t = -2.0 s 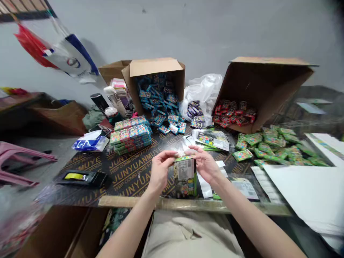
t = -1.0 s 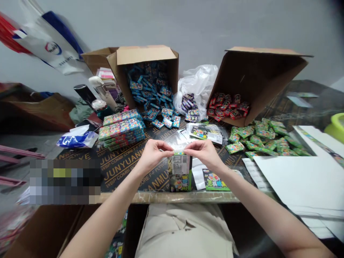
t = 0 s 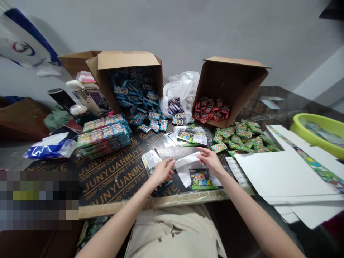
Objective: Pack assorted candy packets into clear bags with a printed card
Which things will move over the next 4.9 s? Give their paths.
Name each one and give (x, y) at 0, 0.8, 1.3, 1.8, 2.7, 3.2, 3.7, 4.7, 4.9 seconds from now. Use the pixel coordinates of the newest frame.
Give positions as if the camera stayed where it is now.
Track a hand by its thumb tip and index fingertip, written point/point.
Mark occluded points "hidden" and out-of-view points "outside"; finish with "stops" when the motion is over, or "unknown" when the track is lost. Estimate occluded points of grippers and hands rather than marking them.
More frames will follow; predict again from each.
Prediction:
blank white backing sheet: (187, 166) (192, 167) (290, 241) hidden hidden hidden hidden hidden hidden
white sheet of small labels: (237, 171) (237, 171) (237, 171) (237, 171) (237, 171) (234, 168) (231, 166) (185, 167) (186, 164)
left hand: (174, 160)/(173, 159) (183, 186)/(185, 159) outside/(237, 251) outside unknown
right hand: (196, 156)/(196, 148) (204, 179)/(203, 159) (299, 246)/(286, 234) (309, 213)/(325, 205) (247, 171)/(247, 163) unknown

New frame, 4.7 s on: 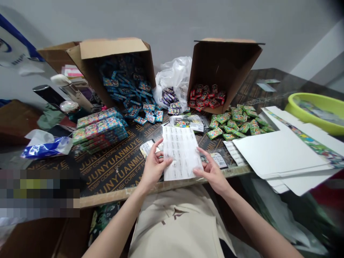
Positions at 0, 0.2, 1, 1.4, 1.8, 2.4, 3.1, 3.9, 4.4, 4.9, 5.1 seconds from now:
clear bag filled with candy and printed card: (148, 150) (148, 150) (148, 150) (148, 150) (148, 150) (148, 150) (160, 146) (176, 151) (172, 151) (178, 152) (178, 152)
white sheet of small labels: (181, 152) (182, 150) (186, 168) (195, 160) (180, 148) (200, 155) (194, 154) (201, 157) stops
clear bag with printed card: (215, 161) (215, 161) (215, 161) (215, 161) (215, 161) (205, 136) (201, 132) stops
left hand: (174, 159)/(163, 141) (179, 172)/(175, 160) (179, 145)/(175, 150) (180, 147)/(179, 149) (166, 141)/(166, 142) (186, 148)/(187, 147) (152, 147)/(153, 147) (165, 151)/(159, 150) (165, 152)/(156, 146) (165, 154)/(161, 154) (166, 155)/(159, 149)
right hand: (196, 169)/(198, 148) (195, 168)/(192, 158) (194, 147)/(194, 148) (194, 140)/(192, 140) (214, 156)/(218, 152) (212, 142)/(215, 134) (181, 140)/(177, 137) (189, 146)/(189, 144) stops

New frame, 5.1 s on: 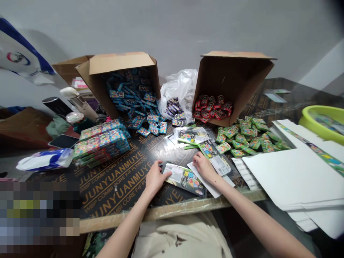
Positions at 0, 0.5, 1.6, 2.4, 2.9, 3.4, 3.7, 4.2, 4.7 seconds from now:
clear bag filled with candy and printed card: (184, 179) (172, 175) (167, 181) (165, 176) (146, 179) (161, 175) (167, 184) (174, 184) (179, 183)
white sheet of small labels: (211, 182) (200, 181) stops
left hand: (170, 173)/(163, 164) (165, 173)/(164, 172) (165, 162)/(169, 162) (161, 159)/(162, 153) (162, 195)/(167, 176) (159, 162)/(158, 153) (165, 166)/(166, 163) (174, 164)/(175, 164) (178, 170)/(180, 166)
right hand: (196, 162)/(194, 163) (174, 185)/(170, 160) (172, 147)/(175, 149) (177, 146)/(175, 139) (190, 162)/(190, 160) (187, 157)/(185, 151) (173, 157)/(173, 147) (184, 161)/(186, 148) (194, 166)/(193, 159)

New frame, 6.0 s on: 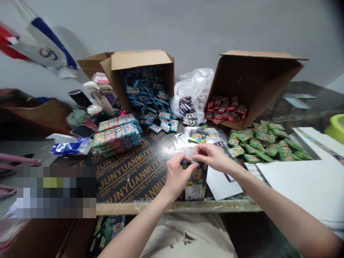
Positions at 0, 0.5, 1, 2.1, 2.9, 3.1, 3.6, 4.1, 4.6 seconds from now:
clear bag filled with candy and printed card: (196, 180) (162, 159) (117, 161) stops
clear bag with printed card: (228, 167) (223, 160) (226, 161) stops
clear bag with printed card: (204, 135) (204, 135) (203, 135) (176, 180) (169, 183) (172, 184) (173, 185) (178, 167) (184, 169)
left hand: (196, 163)/(191, 163) (160, 169)/(162, 157) (124, 165)/(130, 154) (182, 184)/(184, 161) (179, 184)/(185, 172) (179, 187)/(185, 172) (174, 172)/(176, 180) (174, 162)/(172, 169) (181, 169)/(182, 162)
right hand: (192, 157)/(197, 159) (205, 140)/(204, 136) (198, 143)/(196, 136) (183, 180)/(182, 164) (179, 172)/(181, 161) (180, 180)/(178, 173) (180, 165)/(177, 157) (183, 178)/(178, 173) (197, 154)/(190, 152)

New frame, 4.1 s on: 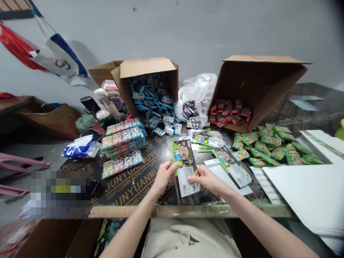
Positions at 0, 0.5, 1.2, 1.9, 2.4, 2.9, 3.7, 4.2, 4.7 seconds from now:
clear bag with printed card: (184, 169) (190, 171) (191, 184) (192, 186) (172, 180) (160, 175) (156, 174) (162, 175) (164, 175)
blue candy packet: (169, 129) (169, 129) (169, 129) (169, 129) (169, 129) (166, 129) (171, 158) (189, 165) (189, 168)
left hand: (179, 165)/(178, 172) (186, 172)/(187, 166) (188, 182)/(191, 173) (187, 180)/(190, 178) (157, 164)/(157, 163) (143, 175)/(140, 174) (176, 163)/(179, 169) (174, 187)/(175, 162) (174, 186)/(173, 157)
right hand: (188, 181)/(183, 176) (202, 158)/(195, 155) (201, 169)/(198, 163) (201, 176)/(195, 174) (188, 188)/(184, 173) (169, 139)/(169, 126) (179, 179)/(177, 150) (190, 178)/(187, 157) (193, 183)/(187, 160)

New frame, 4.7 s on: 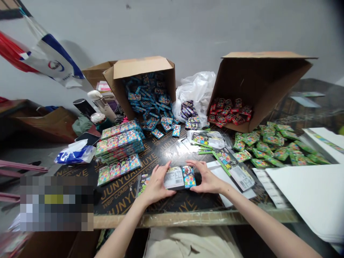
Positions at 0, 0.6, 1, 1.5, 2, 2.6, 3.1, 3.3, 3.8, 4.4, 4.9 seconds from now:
purple candy packet: hidden hidden (196, 123) (179, 163) (188, 169) hidden hidden hidden hidden hidden hidden
red candy packet: hidden hidden hidden hidden hidden hidden hidden hidden (213, 119) (174, 140) (186, 179)
red candy packet: hidden hidden hidden hidden hidden hidden hidden hidden (214, 122) (172, 162) (172, 162)
left hand: (174, 192)/(172, 161) (176, 187)/(172, 159) (174, 194)/(176, 166) (178, 166)/(176, 157) (182, 184)/(178, 165) (174, 190)/(171, 162) (176, 187)/(176, 164) (175, 187)/(176, 164) (177, 189)/(177, 166) (167, 142)/(166, 141) (182, 173)/(186, 171)
right hand: (193, 188)/(187, 164) (186, 182)/(183, 161) (194, 124)/(198, 119) (181, 153)/(181, 154) (190, 181)/(187, 159) (190, 191)/(191, 160) (215, 128)/(220, 118) (215, 124)/(220, 115) (221, 118)/(218, 120) (189, 151)/(192, 133) (190, 193)/(182, 167)

